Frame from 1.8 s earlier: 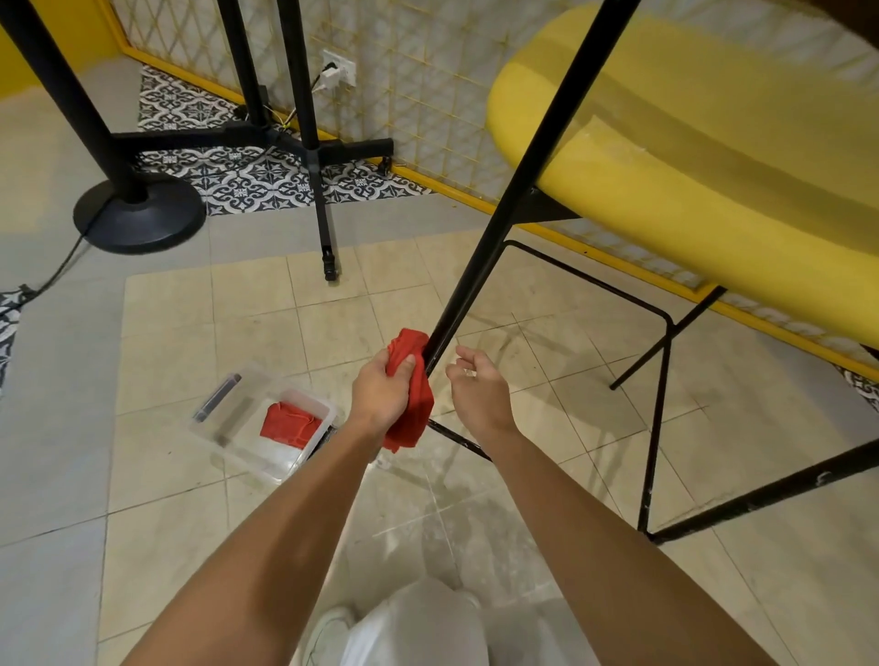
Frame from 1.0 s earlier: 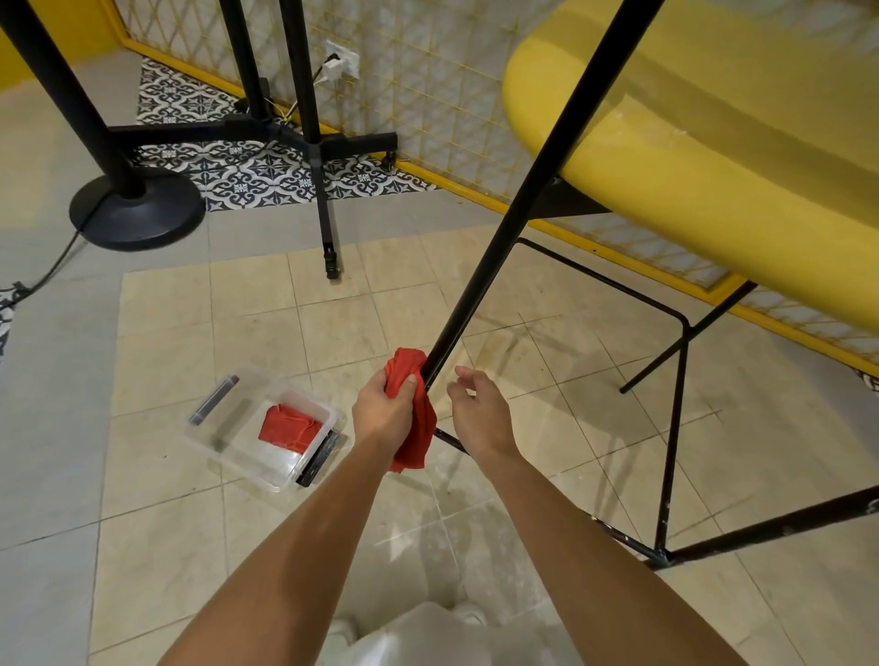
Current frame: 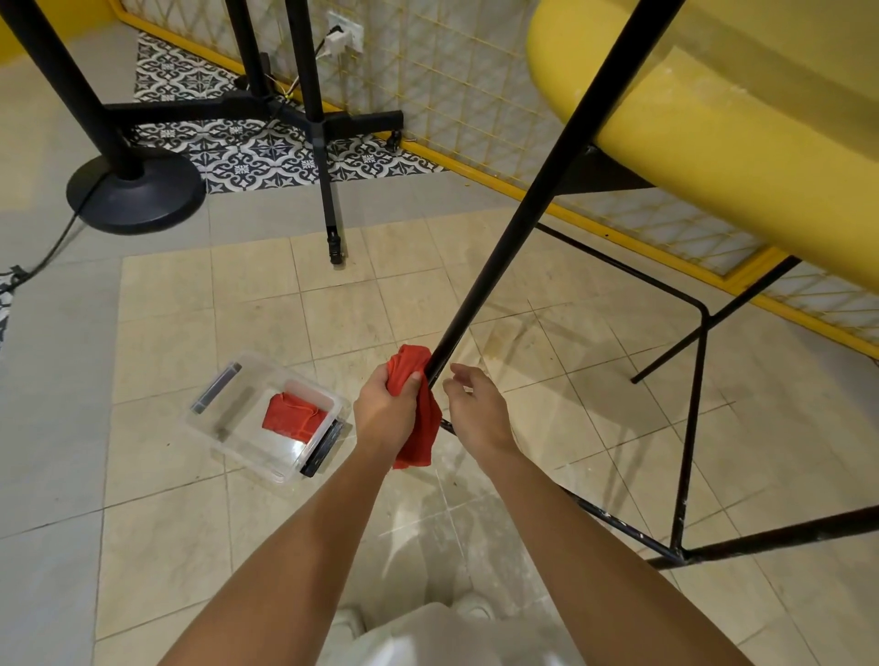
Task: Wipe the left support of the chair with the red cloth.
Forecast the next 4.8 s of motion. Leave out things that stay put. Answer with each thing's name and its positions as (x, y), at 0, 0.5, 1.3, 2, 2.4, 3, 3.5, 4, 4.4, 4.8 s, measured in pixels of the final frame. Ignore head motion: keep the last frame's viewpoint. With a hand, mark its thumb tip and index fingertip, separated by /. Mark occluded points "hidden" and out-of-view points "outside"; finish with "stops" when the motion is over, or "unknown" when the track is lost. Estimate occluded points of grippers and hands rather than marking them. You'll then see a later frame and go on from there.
red cloth: (416, 406) (420, 428) (445, 414) (412, 418) (408, 427) (439, 404) (473, 367) (433, 370) (434, 390) (436, 412)
left hand: (415, 367)/(412, 371) (423, 382)/(404, 389) (385, 367)/(409, 365) (384, 374)/(400, 370) (384, 377)/(398, 373) (397, 375)/(411, 372) (401, 360)/(413, 356) (388, 360)/(401, 355) (389, 362)/(401, 359) (396, 372)/(407, 368)
right hand: (451, 377)/(449, 361) (440, 393)/(437, 380) (451, 375)/(474, 345) (425, 374)/(439, 362) (419, 383)/(435, 368) (435, 381)/(439, 349) (466, 359)/(473, 334) (443, 385)/(435, 356) (438, 382)/(429, 369) (439, 404)/(421, 392)

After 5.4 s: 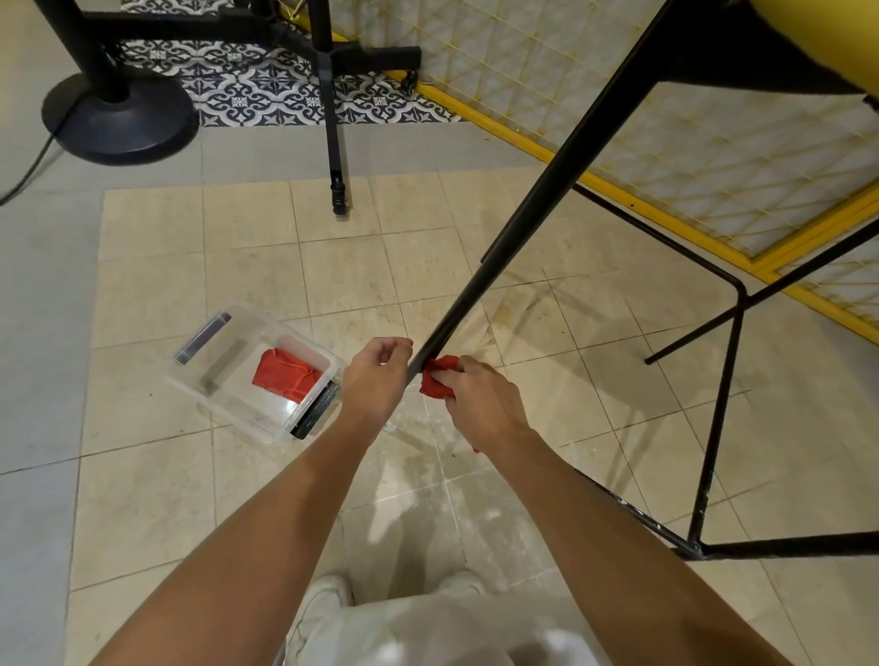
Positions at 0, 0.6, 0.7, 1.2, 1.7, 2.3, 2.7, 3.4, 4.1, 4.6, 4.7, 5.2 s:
red cloth: (439, 380) (434, 381) (434, 385) (389, 423) (407, 389) (405, 389) (394, 397) (391, 405) (383, 422) stops
left hand: (399, 341)/(411, 337) (387, 354)/(396, 351) (385, 359)/(394, 355) (390, 382)/(394, 381) (396, 362)/(405, 360) (396, 362)/(403, 364) (391, 371)/(393, 377) (386, 383)/(391, 386) (374, 400)/(378, 405) (377, 407)/(377, 400) (376, 409)/(377, 404) (389, 406)/(381, 399)
right hand: (448, 385)/(429, 360) (440, 381)/(431, 354) (438, 387)/(428, 359) (383, 411)/(393, 376) (420, 374)/(431, 345) (420, 380)/(428, 352) (407, 401)/(415, 378) (395, 392)/(411, 379) (396, 401)/(409, 385) (397, 406)/(404, 390) stops

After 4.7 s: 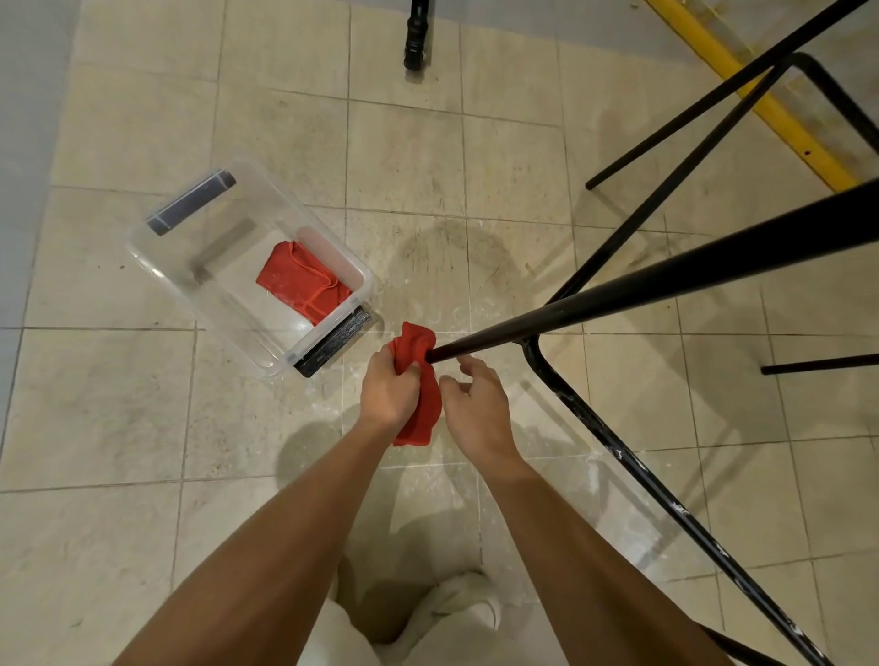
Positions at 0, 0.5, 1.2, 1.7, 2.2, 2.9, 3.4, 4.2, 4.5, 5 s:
red cloth: (419, 383) (430, 387) (439, 427) (586, 422) (557, 386) (581, 445) (595, 441) (558, 456) (591, 486) (602, 503)
left hand: (415, 361)/(417, 353) (437, 366)/(427, 352) (457, 396)/(453, 378) (514, 375)/(513, 373) (489, 334)/(511, 323) (523, 342)/(536, 340) (548, 387)/(575, 386) (549, 390)/(570, 386) (569, 395)/(593, 394) (620, 423)/(643, 422)
right hand: (448, 370)/(459, 347) (452, 375)/(460, 354) (428, 415)/(454, 373) (603, 390)/(666, 315) (546, 363)/(567, 308) (594, 400)/(609, 358) (588, 438)/(615, 373) (581, 409)/(598, 371) (613, 444)/(626, 403) (622, 466)/(631, 416)

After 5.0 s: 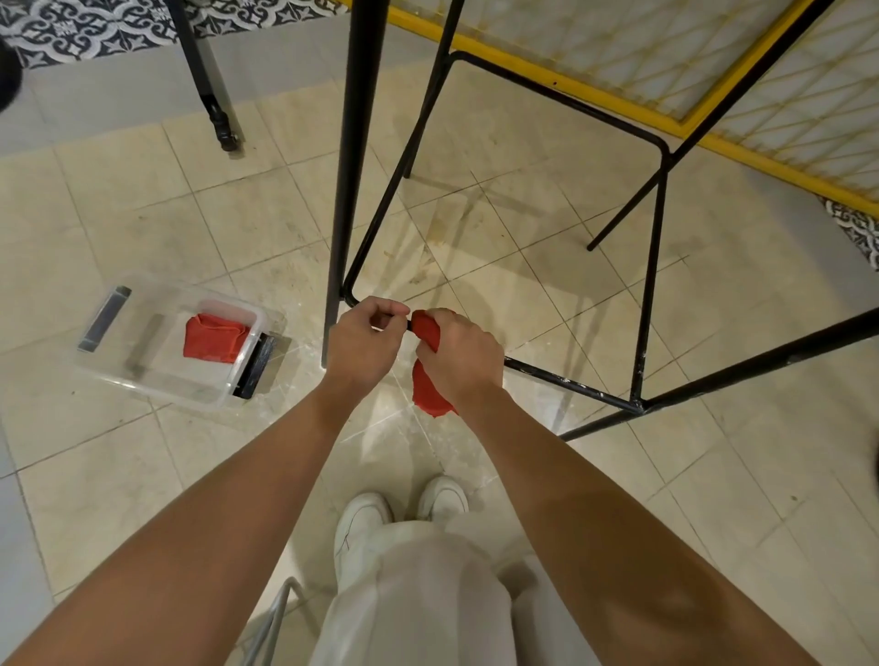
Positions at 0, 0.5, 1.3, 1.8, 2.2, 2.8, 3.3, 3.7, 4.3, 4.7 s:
red cloth: (427, 364) (450, 370) (447, 327) (496, 352) (522, 360) (550, 371) (553, 371) (468, 337) (448, 331) (535, 374)
left hand: (398, 313)/(409, 307) (422, 314)/(429, 309) (459, 324)/(445, 306) (491, 357)/(489, 333) (518, 366)/(515, 346) (547, 378)/(542, 358) (550, 376)/(545, 359) (460, 347)/(457, 332) (437, 341)/(437, 322) (541, 374)/(538, 361)
right hand: (424, 338)/(423, 310) (447, 345)/(448, 314) (524, 363)/(547, 314) (540, 386)/(553, 337) (537, 392)/(558, 342) (561, 397)/(586, 340) (562, 402)/(582, 342) (547, 400)/(561, 343) (534, 396)/(545, 341) (574, 411)/(585, 355)

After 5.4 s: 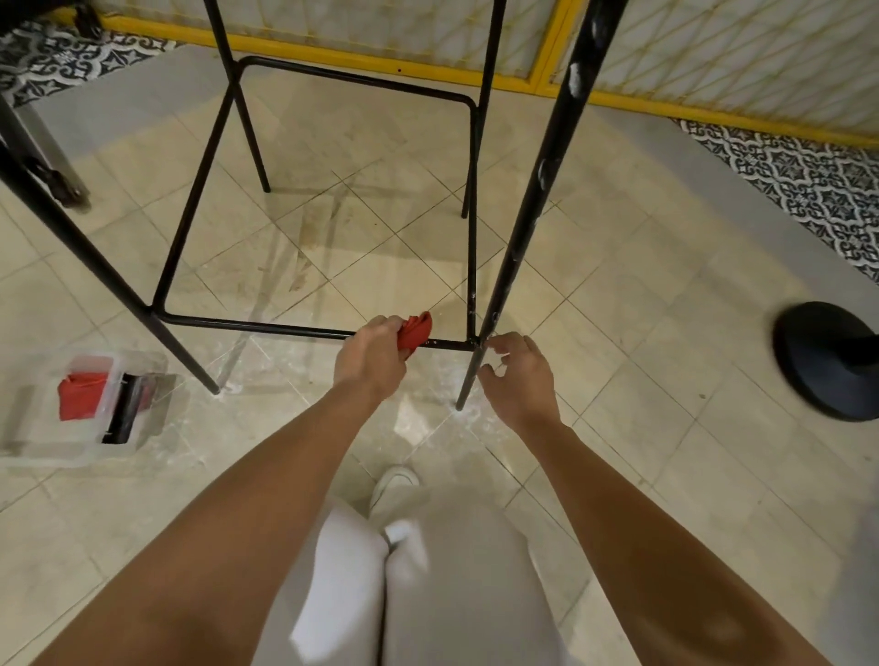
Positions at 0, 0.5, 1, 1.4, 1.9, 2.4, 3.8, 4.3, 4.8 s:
red cloth: (411, 336) (441, 343) (460, 357) (463, 360) (465, 355) (463, 356) (471, 327) (455, 354) (451, 362)
left hand: (406, 342)/(403, 329) (437, 341)/(435, 334) (464, 344)/(457, 338) (463, 341)/(459, 343) (457, 352)/(473, 330) (449, 352)/(477, 334) (467, 324)/(486, 312) (463, 342)/(468, 328) (458, 324)/(469, 304)
right hand: (484, 364)/(488, 337) (483, 351)/(501, 311) (486, 358)/(496, 319) (487, 358)/(497, 319) (485, 347)/(498, 317) (485, 353)/(499, 315) (489, 350)/(509, 309) (482, 353)/(502, 312) (491, 359)/(510, 314)

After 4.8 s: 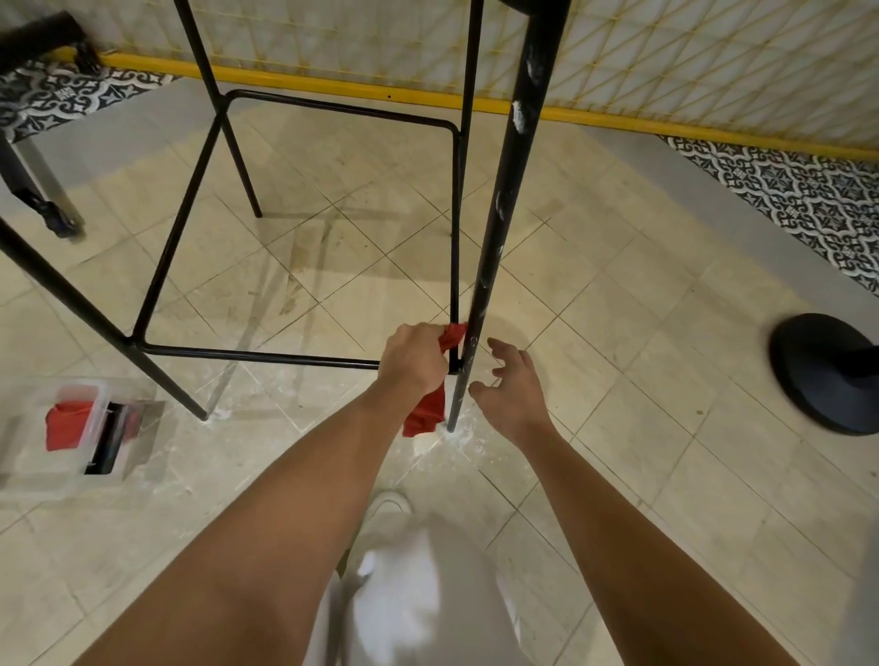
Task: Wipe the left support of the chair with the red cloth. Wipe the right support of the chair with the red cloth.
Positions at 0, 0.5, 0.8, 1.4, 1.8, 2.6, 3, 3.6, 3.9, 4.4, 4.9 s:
red cloth: (433, 386) (421, 381) (433, 377) (392, 370) (407, 369) (437, 382) (413, 396) (498, 255) hidden hidden hidden
left hand: (438, 348)/(450, 327) (423, 349)/(433, 345) (421, 378)/(436, 368) (371, 373)/(389, 340) (380, 376)/(403, 347) (425, 380)/(449, 356) (427, 365)/(428, 338) (528, 40)/(534, 95) unknown
right hand: (472, 383)/(491, 337) (466, 382)/(486, 338) (464, 380)/(485, 337) (455, 386)/(484, 336) (462, 389)/(493, 341) (466, 385)/(495, 339) (473, 360)/(504, 298) (611, 122)/(611, 112) unknown

